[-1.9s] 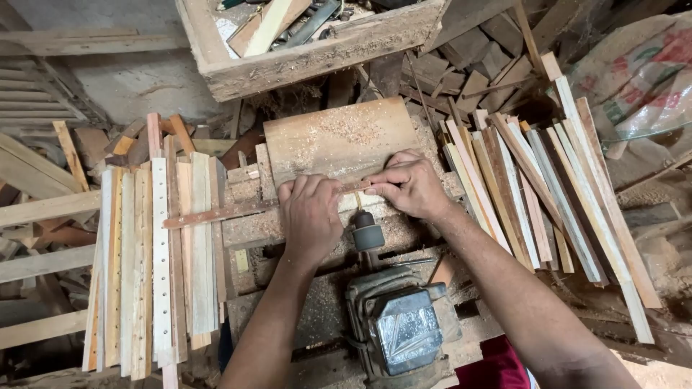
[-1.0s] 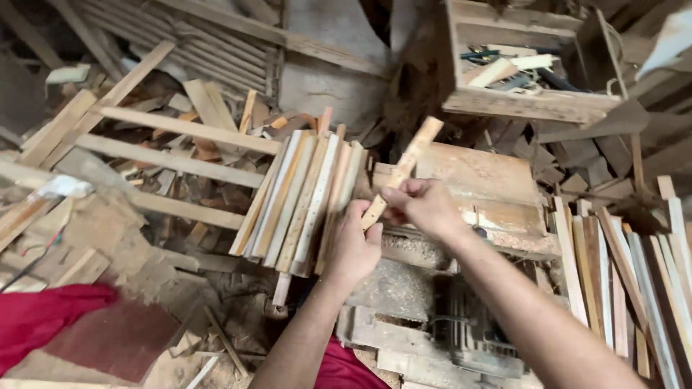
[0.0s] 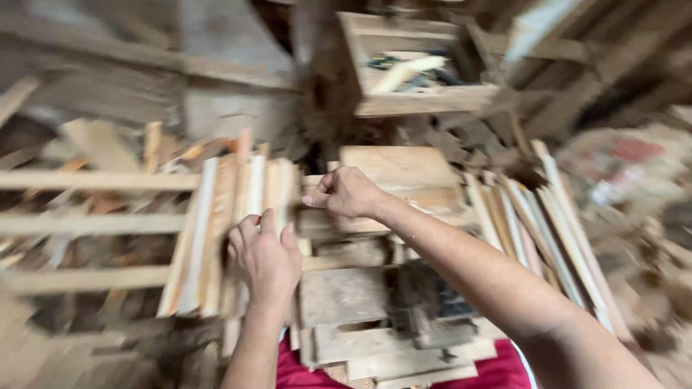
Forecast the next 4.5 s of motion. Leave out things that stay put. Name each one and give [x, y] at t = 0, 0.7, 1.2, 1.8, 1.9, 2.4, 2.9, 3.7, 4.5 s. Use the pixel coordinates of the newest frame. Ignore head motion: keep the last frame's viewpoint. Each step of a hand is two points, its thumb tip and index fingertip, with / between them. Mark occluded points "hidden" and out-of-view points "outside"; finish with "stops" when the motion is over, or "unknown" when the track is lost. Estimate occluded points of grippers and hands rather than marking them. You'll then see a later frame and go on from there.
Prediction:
light orange wooden strip: [531, 223] [532, 226] [521, 232] [481, 208] [470, 203] [451, 193] [458, 188] [465, 193] [467, 198]
left hand: [288, 232]/[268, 212] [507, 218]/[502, 209] [534, 228]/[525, 216] [435, 179]/[438, 160] [413, 179]/[415, 163] [385, 194]/[386, 188] [396, 194]/[399, 185] [399, 198]/[403, 190] [402, 201]/[403, 197]
right hand: [308, 200]/[316, 202] [534, 238]/[537, 236] [542, 242]/[544, 241] [499, 209]/[499, 199] [488, 204]/[486, 196] [436, 195]/[435, 185] [419, 194]/[422, 186] [418, 198]/[424, 191] [420, 201]/[425, 194]

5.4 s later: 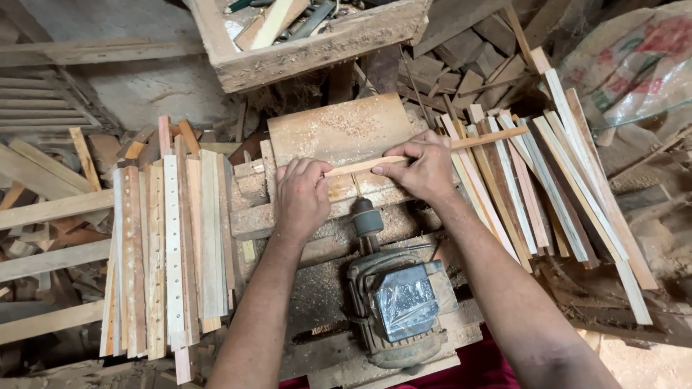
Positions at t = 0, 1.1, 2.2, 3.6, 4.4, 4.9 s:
light orange wooden strip: [422, 152] [409, 156] [410, 159] [396, 159] [384, 164] [376, 161]

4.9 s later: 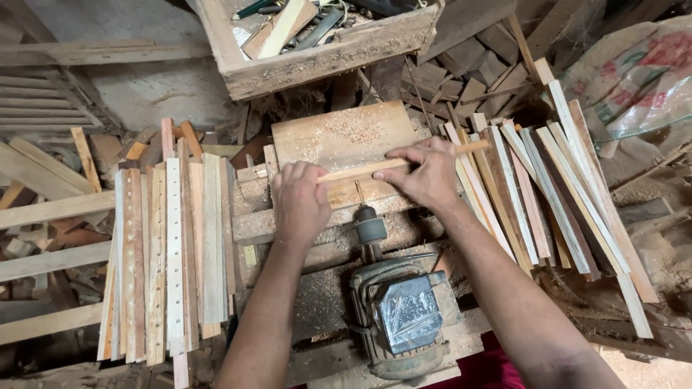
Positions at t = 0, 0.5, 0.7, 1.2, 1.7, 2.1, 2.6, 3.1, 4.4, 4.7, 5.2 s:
light orange wooden strip: [381, 166] [373, 170] [373, 171] [372, 166] [359, 172] [359, 176] [345, 171] [340, 176] [348, 191] [337, 200] [337, 200]
left hand: [320, 182]/[326, 179] [335, 182]/[331, 178] [333, 185]/[331, 179] [330, 183]/[330, 176] [335, 181]/[332, 178] [336, 185]/[333, 181] [324, 186]/[323, 178] [333, 183]/[332, 177] [331, 161]/[328, 131] [367, 58]/outside [352, 142]/[337, 87]
right hand: [381, 172]/[393, 157] [382, 177]/[393, 161] [383, 179]/[393, 162] [384, 172]/[395, 156] [379, 176]/[391, 159] [381, 179]/[393, 164] [386, 171]/[398, 154] [381, 177]/[392, 160] outside outside [376, 81]/[360, 26]

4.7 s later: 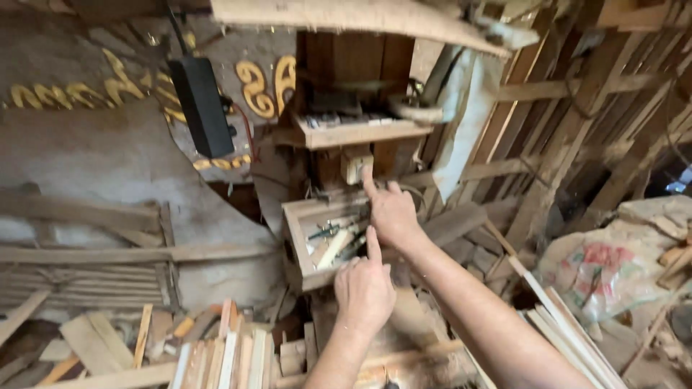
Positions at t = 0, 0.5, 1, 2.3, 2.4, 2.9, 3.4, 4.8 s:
light orange wooden strip: [373, 365] [373, 365] [369, 360] [368, 357] [368, 357] [365, 350] hidden [358, 352]
left hand: [386, 268]/[369, 228] [378, 318]/[368, 282] [370, 365]/[369, 358] [371, 362]/[368, 358] [371, 362]/[369, 358] [365, 353]/[365, 349] [390, 286]/[371, 245] [366, 360]/[365, 350]
right hand: [380, 211]/[366, 165] [391, 279]/[380, 249] outside outside outside outside [377, 237]/[382, 196] [399, 352]/[404, 340]

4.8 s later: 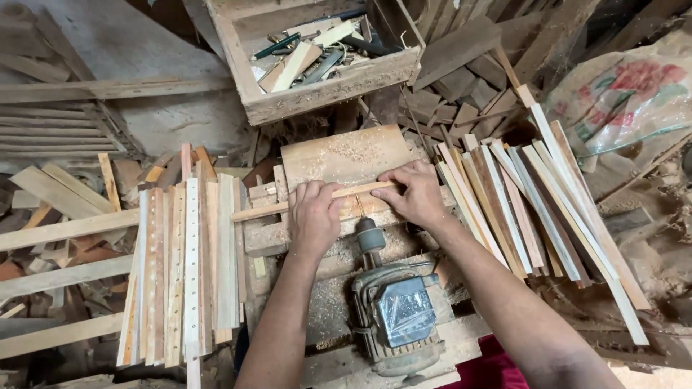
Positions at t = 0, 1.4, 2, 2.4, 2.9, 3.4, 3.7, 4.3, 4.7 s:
light orange wooden strip: [331, 194] [332, 200] [332, 202] [333, 204] [322, 200] [317, 203] stops

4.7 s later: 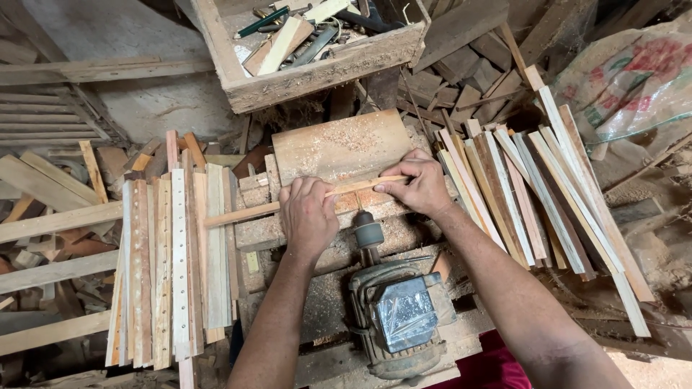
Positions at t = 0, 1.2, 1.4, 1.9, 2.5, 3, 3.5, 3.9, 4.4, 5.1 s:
light orange wooden strip: [311, 198] [298, 192] [295, 194] [293, 199] [292, 200] [293, 201] [293, 202] [293, 201] [294, 206] [243, 228]
left hand: [332, 198]/[330, 193] [317, 192]/[320, 185] [331, 191]/[329, 184] [331, 195]/[328, 190] [330, 197]/[328, 191] [332, 198]/[329, 193] [332, 198]/[330, 193] [331, 197]/[329, 192] [331, 200]/[329, 196] [255, 231]/[251, 226]
right hand: [377, 188]/[384, 176] [379, 180]/[383, 165] [377, 183]/[381, 171] [375, 185]/[380, 173] [376, 186]/[381, 175] [376, 187]/[381, 175] [376, 188]/[382, 177] [376, 186]/[381, 174] [378, 189]/[383, 177] [309, 172]/[320, 176]

